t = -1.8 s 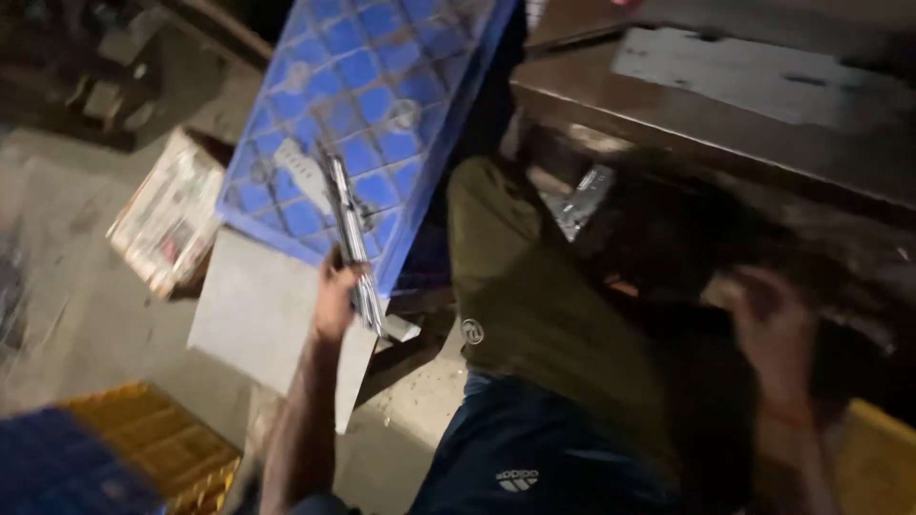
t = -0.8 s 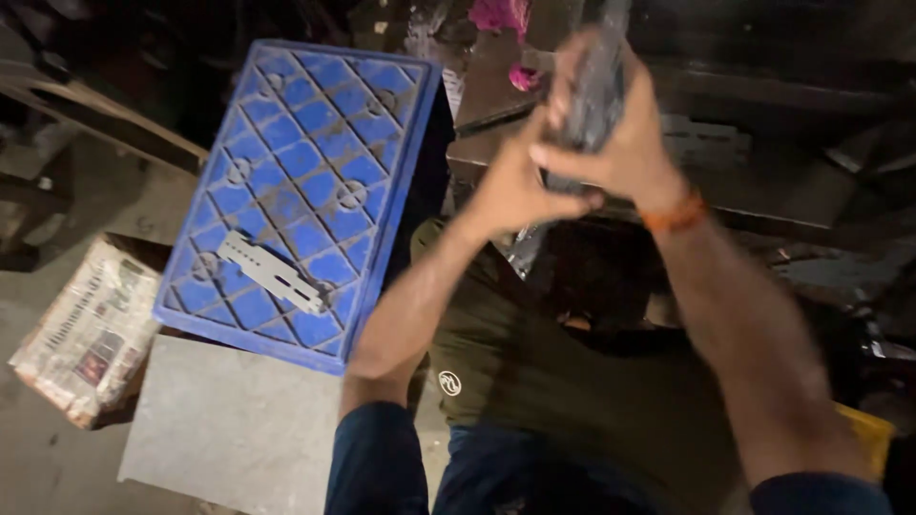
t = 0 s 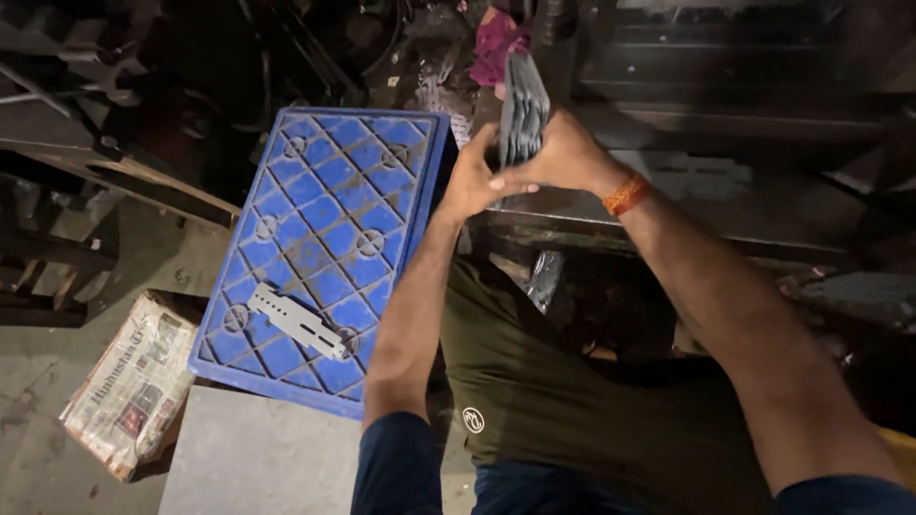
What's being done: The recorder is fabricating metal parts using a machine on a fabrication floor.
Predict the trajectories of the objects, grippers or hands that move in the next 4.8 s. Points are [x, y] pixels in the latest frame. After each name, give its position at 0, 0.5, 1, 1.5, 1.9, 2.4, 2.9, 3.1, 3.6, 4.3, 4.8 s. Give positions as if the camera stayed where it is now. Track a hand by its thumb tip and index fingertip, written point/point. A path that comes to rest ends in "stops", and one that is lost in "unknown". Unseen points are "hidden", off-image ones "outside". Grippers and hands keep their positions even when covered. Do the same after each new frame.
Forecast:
stack of flat grey metal plates: [522, 117] [525, 131] [511, 133] [513, 128] [528, 148] [576, 219] [612, 225] [639, 145] [641, 143] [666, 162] [666, 162]
left hand: [535, 187]/[517, 126] [521, 190]/[500, 140] [518, 190]/[497, 135] [528, 194]/[510, 141] [545, 185]/[527, 133] [618, 248]/[607, 220] [660, 261]/[661, 244] [673, 173]/[684, 171] [628, 173]/[619, 145] [570, 176]/[565, 152] [565, 150]/[569, 133]
right hand: [496, 180]/[500, 103] [502, 182]/[502, 117] [504, 190]/[504, 138] [496, 180]/[510, 126] [496, 214]/[507, 140] [611, 309]/[616, 264] [663, 300]/[687, 254] [685, 210]/[713, 176] [696, 202]/[714, 125] [681, 360]/[700, 334] [663, 353]/[677, 333]

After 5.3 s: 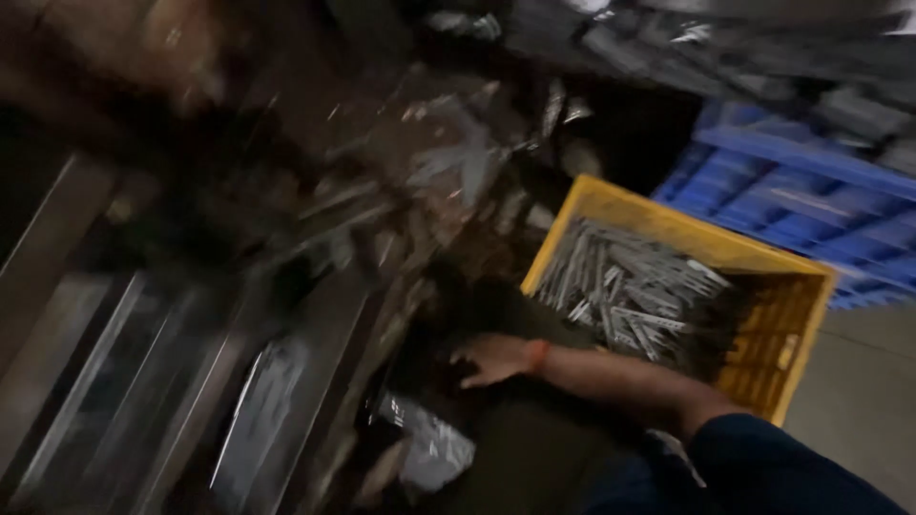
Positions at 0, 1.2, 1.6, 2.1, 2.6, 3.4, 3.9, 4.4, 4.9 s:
slotted grey metal plate: hidden [134, 367] [153, 344] [133, 353] [133, 353] [134, 366] [135, 374] [456, 276] [485, 287]
slotted grey metal plate: hidden hidden hidden hidden hidden [237, 416] [238, 425] [124, 336] [109, 366]
right hand: [466, 388]/[455, 362] [488, 351]/[473, 328] [488, 351]/[474, 328] [480, 348]/[467, 323] [481, 348]/[471, 324] [297, 360]/[275, 335] [161, 423]/[113, 387] [454, 283]/[445, 293] [470, 273]/[468, 290]

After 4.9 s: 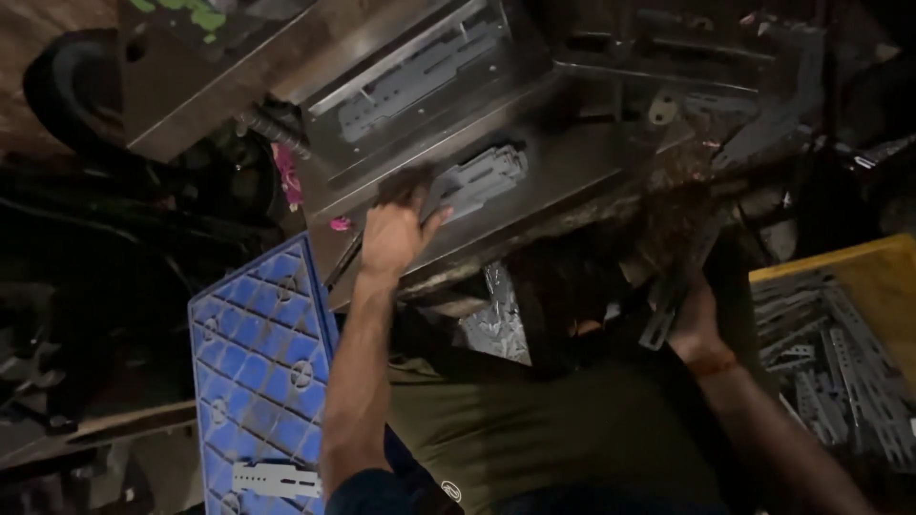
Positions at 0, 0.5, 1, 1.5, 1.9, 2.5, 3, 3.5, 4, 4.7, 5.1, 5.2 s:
slotted grey metal plate: [683, 282] [653, 210] [417, 152] [699, 181] [679, 272] [696, 248] [471, 169] hidden hidden hidden hidden hidden
slotted grey metal plate: [417, 80] [407, 89] [397, 98] [652, 186] [657, 267] [667, 241] hidden hidden hidden hidden hidden hidden
slotted grey metal plate: hidden hidden [448, 198] [424, 119] [427, 96] [427, 96] [427, 96] [475, 193] [664, 270] [677, 237] [482, 182] [458, 167]
slotted grey metal plate: hidden hidden hidden hidden hidden hidden [419, 211] [408, 192] [430, 59] [403, 83] [387, 98] [387, 98]
left hand: [453, 210]/[430, 176] [402, 218]/[412, 200] [422, 239]/[433, 213] [393, 145]/[392, 122] [433, 152]/[427, 128] [401, 227]/[406, 205] [421, 243]/[432, 218] [400, 223]/[404, 195] [410, 113]/[413, 99] [441, 221]/[416, 201] stops
right hand: [688, 259]/[674, 270] [629, 236]/[643, 235] [421, 138]/[389, 104] [640, 204]/[635, 204] [672, 259]/[656, 251] [656, 252]/[658, 246] [476, 172]/[463, 146] [493, 207]/[484, 169] [686, 268]/[656, 260] [632, 265]/[649, 266] [488, 187]/[488, 158] [468, 176]/[463, 148]

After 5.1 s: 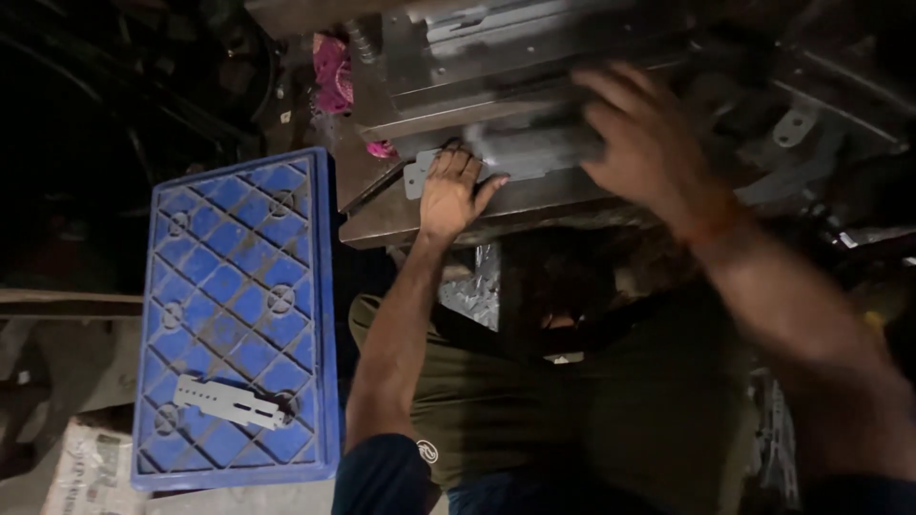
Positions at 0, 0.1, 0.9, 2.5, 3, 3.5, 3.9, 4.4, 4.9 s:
slotted grey metal plate: [551, 146] [529, 123] hidden hidden hidden hidden hidden hidden hidden
slotted grey metal plate: hidden hidden hidden hidden [550, 128] outside outside stops
left hand: [504, 180]/[479, 155] [504, 179]/[479, 155] [462, 189]/[446, 155] unknown
right hand: [582, 153]/[595, 121] [561, 136]/[570, 103] [788, 472]/[845, 469] [607, 322]/[616, 306] [647, 311]/[649, 308] [658, 310]/[671, 305] [658, 320]/[668, 311] [655, 312]/[664, 305] [655, 316]/[661, 308]

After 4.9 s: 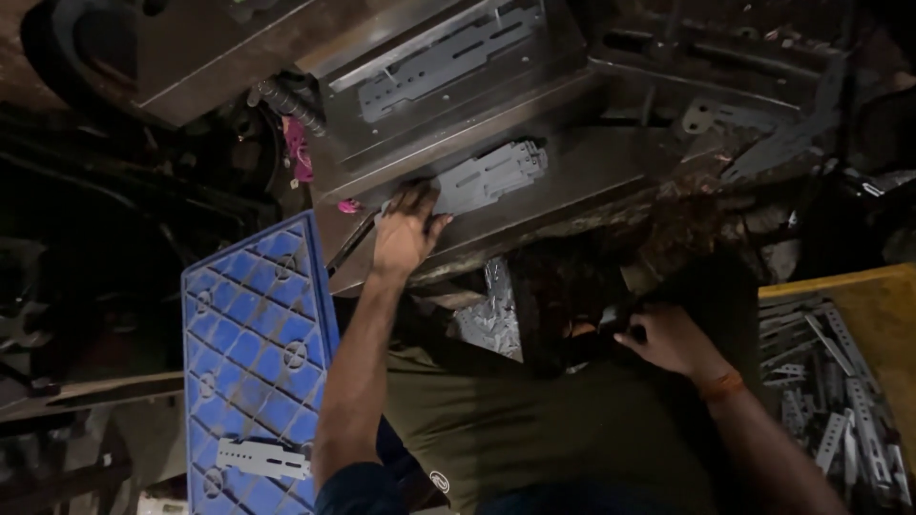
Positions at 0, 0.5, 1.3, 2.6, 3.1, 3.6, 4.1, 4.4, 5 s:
slotted grey metal plate: [448, 61] [449, 82] [451, 111] [774, 230] [432, 140] [684, 192] [682, 280] [681, 275] hidden
slotted grey metal plate: hidden hidden [447, 179] hidden [421, 78] [634, 215] [660, 273] [658, 270] hidden
slotted grey metal plate: hidden hidden hidden hidden [444, 193] [441, 100] [441, 63] [441, 63] [453, 115]
left hand: [448, 217]/[434, 187] [425, 211]/[439, 191] [425, 214]/[438, 193] [425, 214]/[421, 200] [405, 225]/[413, 217] [414, 146]/[416, 107] [458, 162]/[450, 129] [427, 224]/[418, 183] [418, 228]/[426, 201]
right hand: [618, 337]/[626, 327] [610, 315]/[616, 296] [465, 142]/[469, 107] [741, 229]/[726, 230] [451, 123]/[425, 94] [620, 237]/[631, 235] [668, 276]/[661, 264] [663, 271]/[658, 259] [534, 166]/[526, 138]

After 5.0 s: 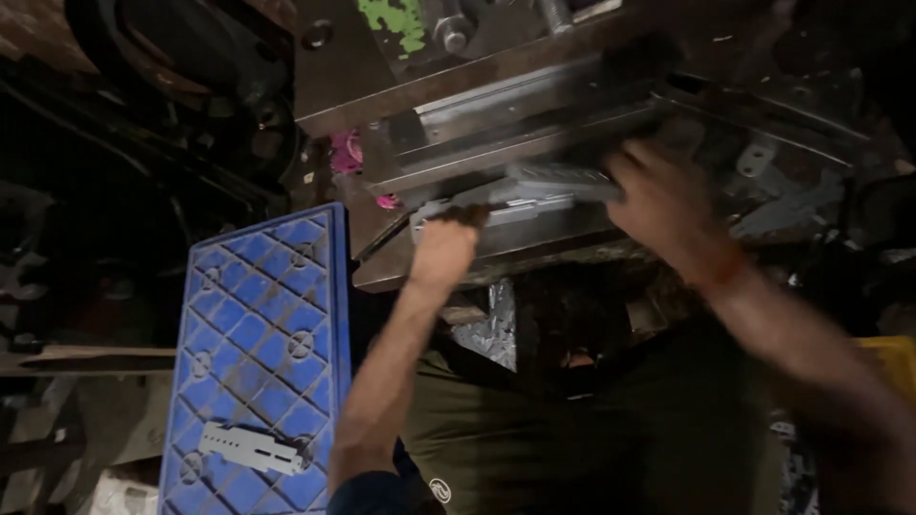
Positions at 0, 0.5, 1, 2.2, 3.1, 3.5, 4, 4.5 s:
slotted grey metal plate: [525, 124] [529, 169] [750, 306] [570, 188] hidden hidden hidden hidden
slotted grey metal plate: [494, 197] [489, 202] [536, 65] [520, 76] outside hidden hidden hidden
slotted grey metal plate: hidden hidden hidden hidden hidden hidden [500, 199] [543, 68]
left hand: [469, 231]/[480, 205] [469, 229]/[476, 213] [503, 99]/[509, 78] [517, 223]/[503, 203] [489, 223]/[469, 200] [479, 225]/[478, 189] [439, 236]/[428, 232] [491, 117]/[509, 80]
right hand: [608, 186]/[605, 157] [554, 171]/[539, 137] [754, 311]/[735, 295] [589, 192]/[598, 160] [876, 432]/[908, 422] outside [727, 366]/[741, 334] [646, 364]/[650, 360]

